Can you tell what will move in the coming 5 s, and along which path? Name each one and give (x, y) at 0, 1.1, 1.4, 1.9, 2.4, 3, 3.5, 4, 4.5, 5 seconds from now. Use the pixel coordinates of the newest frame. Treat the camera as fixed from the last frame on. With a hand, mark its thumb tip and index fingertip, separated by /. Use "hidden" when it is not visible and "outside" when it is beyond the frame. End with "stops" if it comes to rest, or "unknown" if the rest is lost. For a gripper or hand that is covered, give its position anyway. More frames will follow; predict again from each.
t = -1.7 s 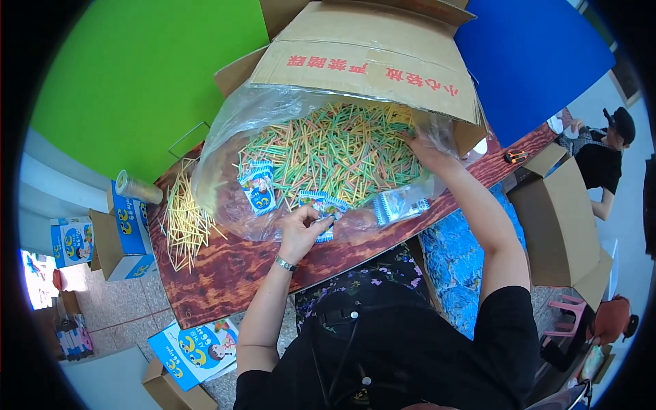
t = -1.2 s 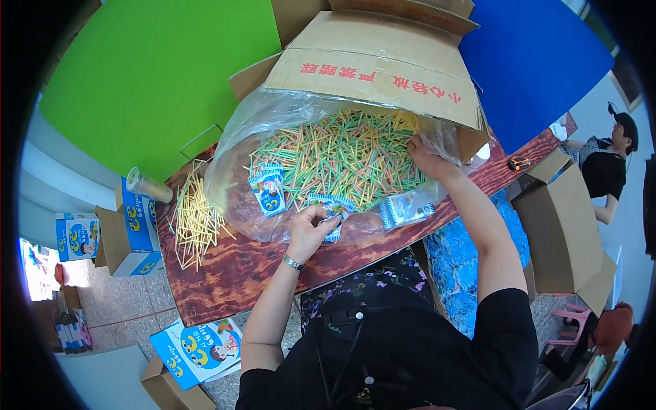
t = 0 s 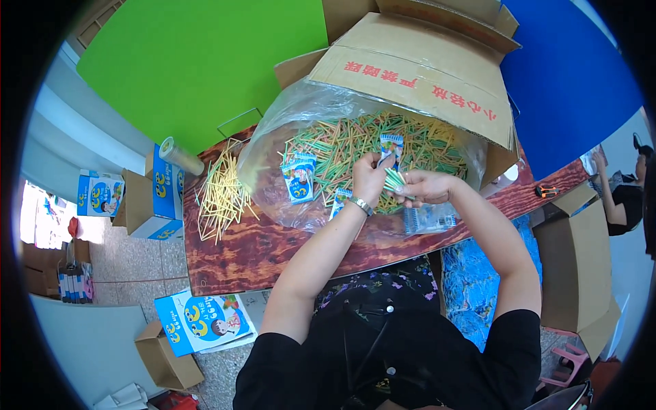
small blue candy packet: (391, 151) (369, 164) (363, 186) (363, 194) (356, 188) (333, 188) (304, 194) (298, 195) stops
small blue candy packet: hidden hidden hidden hidden hidden (342, 217) (343, 214) (354, 209) (365, 208) (360, 204)
bunch of colored candy straws: (395, 181) (382, 197) (392, 177) (378, 182) hidden hidden hidden hidden hidden hidden
left hand: (391, 156)/(388, 162) (367, 170)/(356, 171) (362, 193)/(351, 191) (352, 201)/(352, 194) (356, 195)/(351, 184) (320, 195)/(321, 186) (296, 184)/(291, 179) (351, 215)/(342, 219) (367, 216)/(350, 218) (362, 212)/(346, 216)
right hand: (394, 192)/(393, 198) (385, 204)/(391, 198) (399, 189)/(403, 184) (392, 187)/(398, 179) (382, 182)/(355, 152) (351, 185)/(339, 166) (360, 199)/(358, 189) (358, 200)/(358, 194) (444, 163)/(449, 153) (447, 154)/(452, 151)

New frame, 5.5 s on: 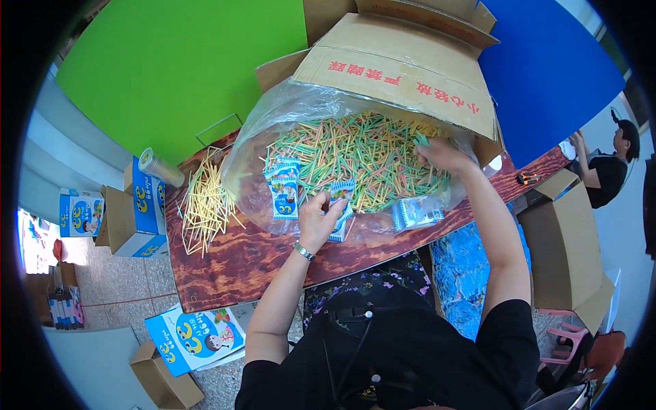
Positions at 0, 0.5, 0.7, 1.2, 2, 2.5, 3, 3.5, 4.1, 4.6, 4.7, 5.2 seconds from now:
small blue candy packet: (340, 196) (342, 189) (345, 184) (347, 164) (344, 189) (341, 193) (336, 194) (345, 198) (338, 186) (284, 213) (284, 208) (287, 201)
bunch of colored candy straws: (421, 142) (416, 140) (406, 147) (396, 165) (377, 178) (357, 178) (356, 185) hidden hidden hidden hidden hidden
left hand: (344, 202)/(327, 210) (346, 195)/(331, 203) (349, 190)/(332, 200) (354, 168)/(341, 182) (349, 199)/(340, 192) (343, 201)/(331, 194) (339, 200)/(328, 197) (335, 206)/(334, 192) (343, 199)/(338, 184) (278, 214)/(278, 213) (277, 209)/(276, 211) (290, 203)/(271, 186)
right hand: (417, 151)/(416, 155) (409, 145)/(405, 148) (401, 147)/(394, 155) (395, 173)/(397, 179) (378, 193)/(384, 183) (366, 193)/(375, 179) (366, 200)/(373, 188) (372, 192)/(375, 181) (360, 183)/(334, 159) (343, 201)/(343, 189) (341, 202)/(342, 190) (351, 195)/(344, 189)

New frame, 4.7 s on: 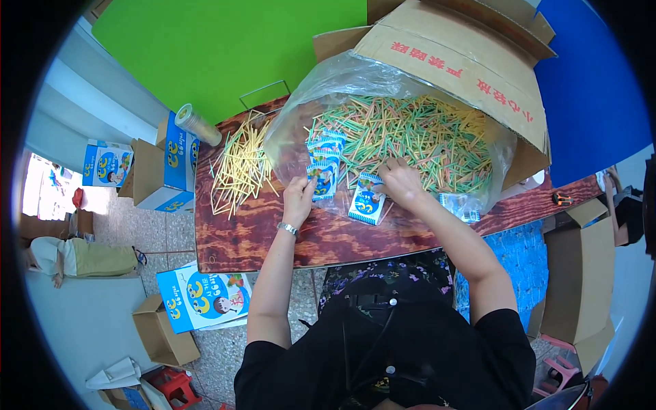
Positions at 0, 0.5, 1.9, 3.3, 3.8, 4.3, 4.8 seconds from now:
small blue candy packet: (367, 200) (373, 196) (392, 196) (440, 130) (414, 165) (410, 174) (415, 175)
bunch of colored candy straws: hidden hidden hidden (442, 156) (457, 155) (428, 169) hidden
left hand: (315, 181)/(314, 182) (331, 177)/(315, 157) (390, 200)/(377, 201) (440, 134)/(427, 141) (415, 176)/(399, 175) (409, 183)/(405, 169) (406, 183)/(410, 164)
right hand: (382, 185)/(385, 173) (394, 180)/(388, 172) (477, 158)/(476, 152) (438, 166)/(435, 170) (454, 167)/(457, 170) (440, 181)/(441, 175) (439, 177)/(443, 168)

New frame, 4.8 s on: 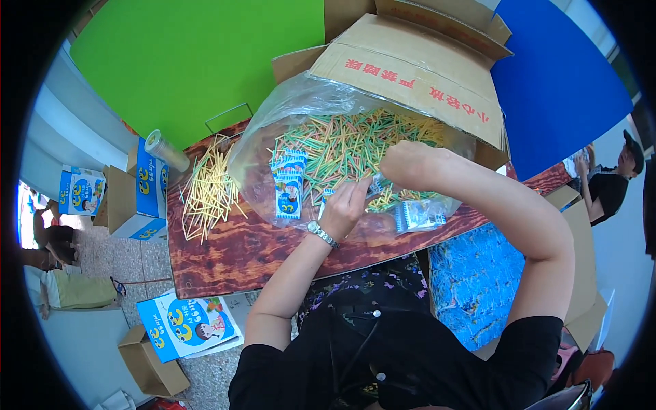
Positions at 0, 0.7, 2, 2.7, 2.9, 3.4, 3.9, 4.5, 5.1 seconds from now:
small blue candy packet: (374, 187) (359, 182) (287, 197) stops
small blue candy packet: hidden hidden (315, 202) (352, 223) (348, 226) (347, 222) (344, 211) (338, 214) (336, 207)
small blue candy packet: hidden hidden hidden hidden hidden hidden hidden (238, 287) (260, 247)
left hand: (367, 195)/(369, 176) (351, 194)/(345, 182) (326, 204)/(324, 201) (355, 226)/(347, 229) (349, 228)/(340, 230) (347, 226)/(338, 230) (345, 219)/(340, 216) (255, 269)/(245, 268) (265, 250)/(263, 235)
right hand: (398, 186)/(401, 176) (379, 176)/(372, 170) (344, 201)/(348, 194) (377, 221)/(372, 211) (397, 197)/(393, 186) (413, 175)/(428, 174) (417, 176)/(424, 178) (425, 168)/(434, 168) (321, 234)/(319, 225)

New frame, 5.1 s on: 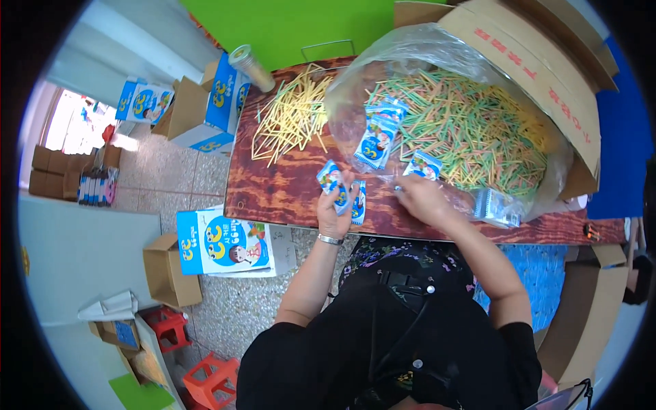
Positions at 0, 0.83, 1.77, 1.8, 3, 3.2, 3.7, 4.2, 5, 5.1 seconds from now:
small blue candy packet: (421, 170) (401, 188) (427, 174) (427, 174) (420, 176) (414, 174) (453, 121) (472, 119) (455, 161) (454, 164)
small blue candy packet: (357, 202) (401, 200) hidden hidden hidden hidden hidden hidden hidden hidden
bunch of colored candy straws: hidden hidden hidden hidden hidden (525, 154) (489, 154) (476, 165) (481, 143) (478, 147)
left hand: (337, 189)/(340, 174) (407, 200)/(411, 191) (433, 179)/(434, 173) (433, 179)/(433, 173) (425, 181)/(425, 176) (421, 176)/(420, 170) (461, 129)/(456, 128) (484, 124)/(485, 122) (457, 162)/(458, 161) (455, 163)/(456, 163)
right hand: (403, 192)/(402, 181) (428, 182)/(427, 171) (508, 165)/(516, 166) (512, 163)/(520, 164) (510, 168)/(510, 162) (526, 165)/(524, 160) (491, 164)/(491, 172) (469, 172)/(468, 179) (479, 152)/(486, 148) (476, 154)/(482, 150)

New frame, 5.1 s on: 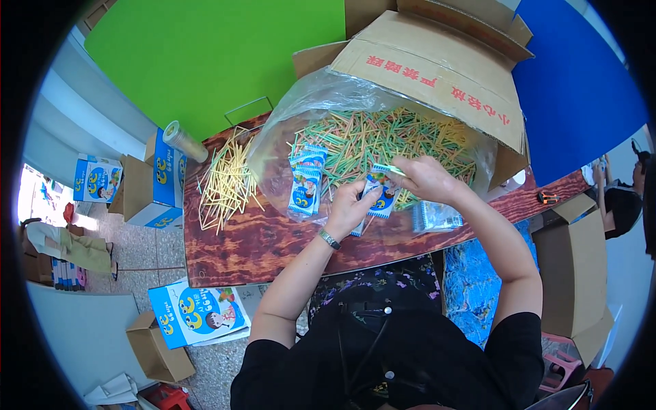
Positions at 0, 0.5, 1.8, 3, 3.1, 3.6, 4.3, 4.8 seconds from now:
small blue candy packet: (380, 190) (348, 164) (372, 179) (367, 181) (362, 179) (351, 189) (312, 195) (311, 190)
small blue candy packet: hidden (352, 220) (352, 220) (352, 220) (352, 220) (352, 220) (352, 220) (351, 202)
left hand: (377, 190)/(379, 190) (347, 169)/(352, 171) (373, 195)/(362, 198) (369, 193)/(358, 188) (369, 193)/(359, 185) (358, 199)/(349, 187) (281, 214)/(278, 208) (346, 213)/(344, 210)
right hand: (392, 177)/(398, 171) (393, 187)/(393, 184) (395, 178)/(397, 168) (392, 191)/(355, 146) (390, 187)/(350, 140) (377, 192)/(348, 172) (320, 178)/(315, 164) (356, 192)/(355, 182)

